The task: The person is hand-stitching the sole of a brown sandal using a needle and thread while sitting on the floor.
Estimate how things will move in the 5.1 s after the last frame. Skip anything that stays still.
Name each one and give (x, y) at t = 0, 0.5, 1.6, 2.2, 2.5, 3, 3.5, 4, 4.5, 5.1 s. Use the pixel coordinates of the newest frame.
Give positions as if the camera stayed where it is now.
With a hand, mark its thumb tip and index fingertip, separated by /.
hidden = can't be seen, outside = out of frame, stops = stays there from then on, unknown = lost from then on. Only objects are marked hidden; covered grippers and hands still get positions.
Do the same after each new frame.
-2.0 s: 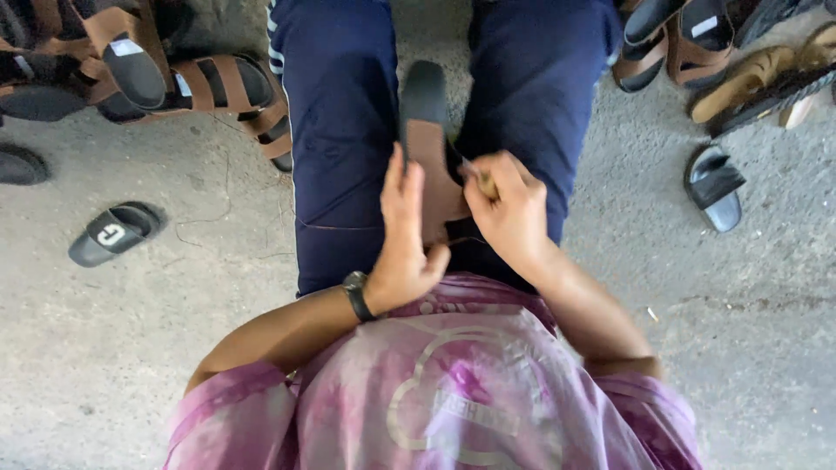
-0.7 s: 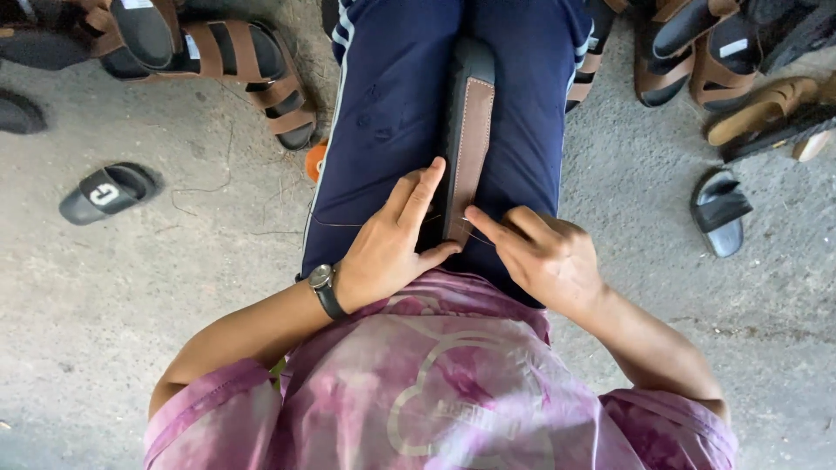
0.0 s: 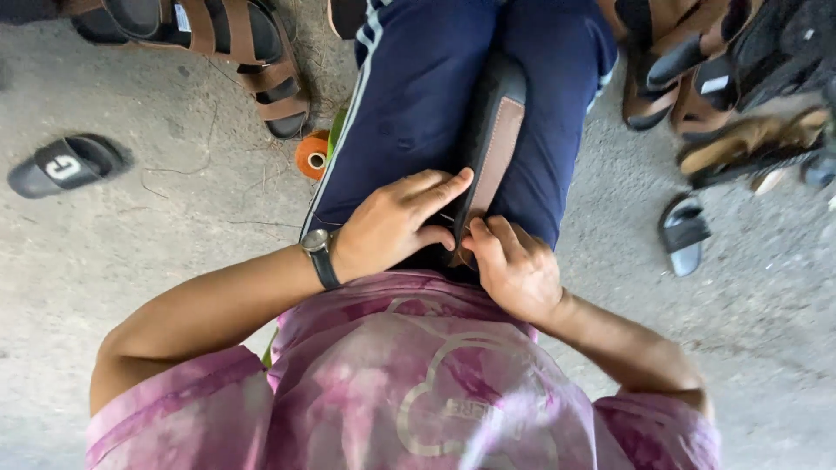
brown sandal with black sole: (491, 154) (466, 164) (490, 167) (493, 162) (496, 158) (501, 152) (494, 148) (499, 151) (490, 156) (490, 155)
stitching awl with wooden handle: (466, 228) (485, 247) hidden (522, 250) (508, 229) (488, 222) (489, 229) (512, 265) (517, 255) (522, 245)
brown stitching thread: (444, 218) hidden (515, 239) (482, 183) (454, 186) (391, 143) (337, 221) (382, 212) (530, 223) (479, 143)
left hand: (460, 244)/(471, 176) (430, 238)/(441, 232) (465, 261)/(453, 218) (500, 57)/(487, 124) (416, 128)/(446, 96) (478, 242)/(481, 179) (453, 246)/(475, 238) (485, 245)/(498, 239) (461, 253)/(444, 211) (500, 45)/(493, 86)
right hand: (473, 239)/(474, 220) (473, 251)/(482, 226) (794, 270)/(782, 253) (503, 241)/(488, 232) (538, 231)/(503, 216) (503, 235)/(486, 210) (485, 239)/(499, 222) (540, 260)/(519, 244) (665, 239)/(657, 241) (500, 238)/(487, 227)

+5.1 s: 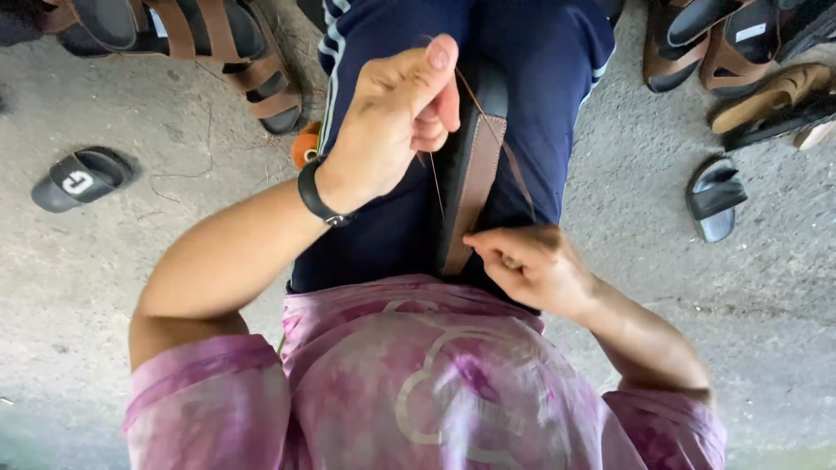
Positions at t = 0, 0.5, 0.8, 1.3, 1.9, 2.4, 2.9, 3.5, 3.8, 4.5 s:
stitching awl with wooden handle: (509, 261) (484, 238) (477, 231) (460, 226) (484, 232) hidden hidden (538, 272) (493, 231) (473, 219)
brown stitching thread: (436, 183) (365, 150) (360, 156) (353, 164) (326, 195) (473, 236) (514, 244) (339, 188) (421, 177) (356, 170)
left hand: (445, 77)/(448, 116) (455, 256)/(443, 174) (455, 256)/(446, 173) (456, 251)/(460, 175) (421, 251)/(408, 252) (464, 245)/(465, 226) (458, 272)/(449, 265) (475, 188)/(497, 223) (385, 78)/(373, 79) (465, 239)/(461, 183)
right hand: (487, 254)/(471, 245) (520, 243)/(492, 229) (514, 228)/(470, 222) (480, 240)/(467, 221) (475, 248)/(488, 226) (537, 253)/(500, 233) (720, 257)/(736, 253) (509, 261)/(495, 250) (516, 240)/(488, 214) (493, 232)/(478, 211)

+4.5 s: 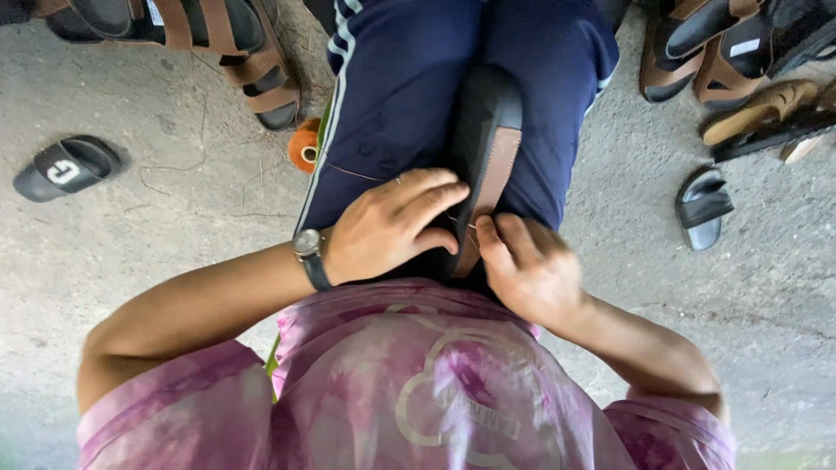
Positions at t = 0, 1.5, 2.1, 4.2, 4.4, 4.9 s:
brown sandal with black sole: (485, 167) (478, 182) (481, 172) (478, 176) stops
stitching awl with wooden handle: (473, 226) hidden (505, 266) hidden (519, 247) (504, 241)
brown stitching thread: (358, 174) (515, 232) (461, 172) (517, 231) (491, 232) (437, 135)
left hand: (465, 247)/(464, 191) (464, 272)/(439, 219) (462, 50)/(442, 121) (466, 261)/(440, 204) (459, 238)/(444, 244) (401, 9)/(374, 37)
right hand: (492, 240)/(478, 219) (760, 255)/(730, 247) (500, 239)/(488, 228) (713, 231)/(694, 199) (507, 272)/(517, 214) (502, 243)/(498, 215)

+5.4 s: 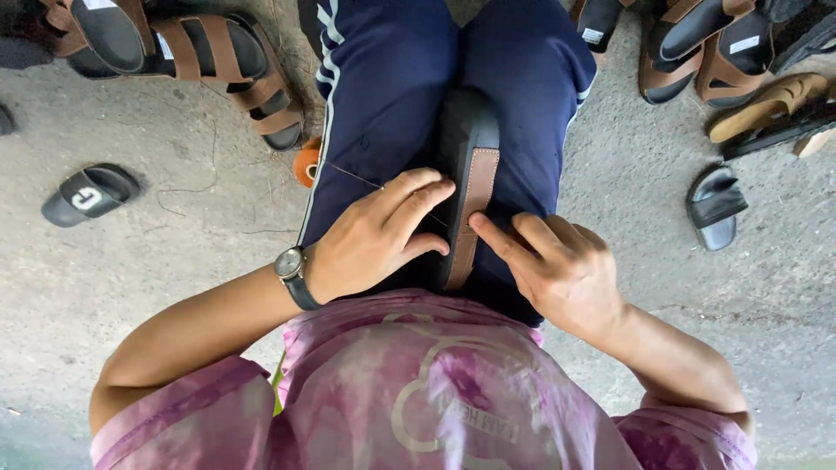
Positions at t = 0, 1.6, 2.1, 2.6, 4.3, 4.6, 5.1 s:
stitching awl with wooden handle: (481, 232) hidden (520, 255) (483, 216) hidden (510, 239) (500, 233)
brown stitching thread: (355, 175) (510, 215) (447, 170) (353, 168) (516, 224) (492, 232) (353, 218)
left hand: (448, 245)/(448, 186) (455, 253)/(430, 195) (447, 27)/(451, 108) (445, 234)/(453, 176) (454, 247)/(464, 248) (485, 269)/(467, 266) (474, 238)/(467, 249)
right hand: (526, 233)/(474, 218) (820, 238)/(791, 214) (493, 241)/(475, 230) (529, 221)/(481, 207) unknown

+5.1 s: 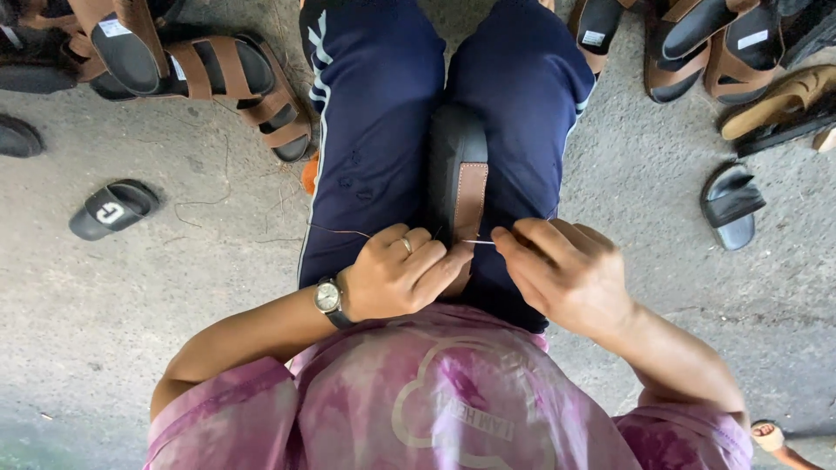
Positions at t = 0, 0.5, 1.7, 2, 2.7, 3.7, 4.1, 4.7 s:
stitching awl with wooden handle: (489, 243) (486, 237) (516, 258) (475, 220) (465, 212) (526, 266) (508, 249) (487, 220)
brown stitching thread: (345, 232) (338, 229) (427, 162) (420, 200) (346, 159) (501, 241) (483, 234) (421, 178)
left hand: (460, 249)/(456, 259) (437, 250)/(446, 261) (405, 18)/(420, 87) (393, 162)/(400, 119) (451, 235)/(437, 188) (451, 261)/(448, 258) (441, 234)/(424, 247) (371, 107)/(376, 73)
right hand: (515, 243)/(501, 241) (509, 239)/(498, 237) (494, 240)/(470, 229) (512, 218)/(471, 212) (478, 229)/(475, 210) (606, 278)/(583, 258) (497, 278)/(510, 217) (526, 214)/(487, 204)

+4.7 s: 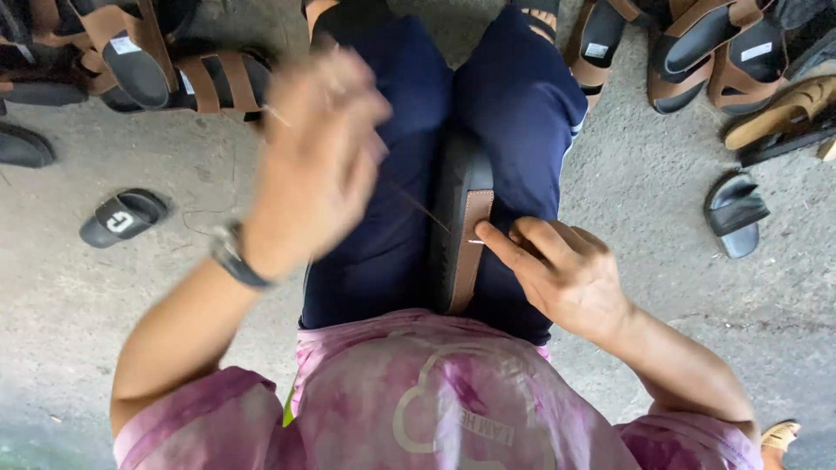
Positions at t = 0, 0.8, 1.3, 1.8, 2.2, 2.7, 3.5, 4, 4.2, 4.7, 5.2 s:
brown sandal with black sole: (462, 222) (448, 224) (456, 203) (459, 220) (464, 219) (459, 223) (441, 212) (461, 204) (460, 213) (466, 224) (462, 213)
stitching awl with wooden handle: (486, 243) (483, 241) (502, 253) (521, 265) (537, 276) (482, 231) (484, 230) (509, 263) (496, 244) (503, 260) (519, 253)
brown stitching thread: (421, 208) (492, 226) (531, 236) (435, 217) (324, 195) (436, 221) (381, 219) (349, 217) (359, 230) (543, 183) (439, 159)
left hand: (371, 140)/(376, 108) (430, 278)/(406, 279) (461, 251)/(476, 233) (461, 279)/(436, 242) (426, 169)/(467, 202) (428, 213)/(428, 164) (414, 263)/(439, 265) (461, 242)/(483, 238) (468, 265)/(459, 265) (452, 250)/(440, 264) (409, 7)/(404, 86)
right hand: (525, 236)/(486, 228) (480, 253)/(490, 232) (581, 257)/(530, 239) unknown

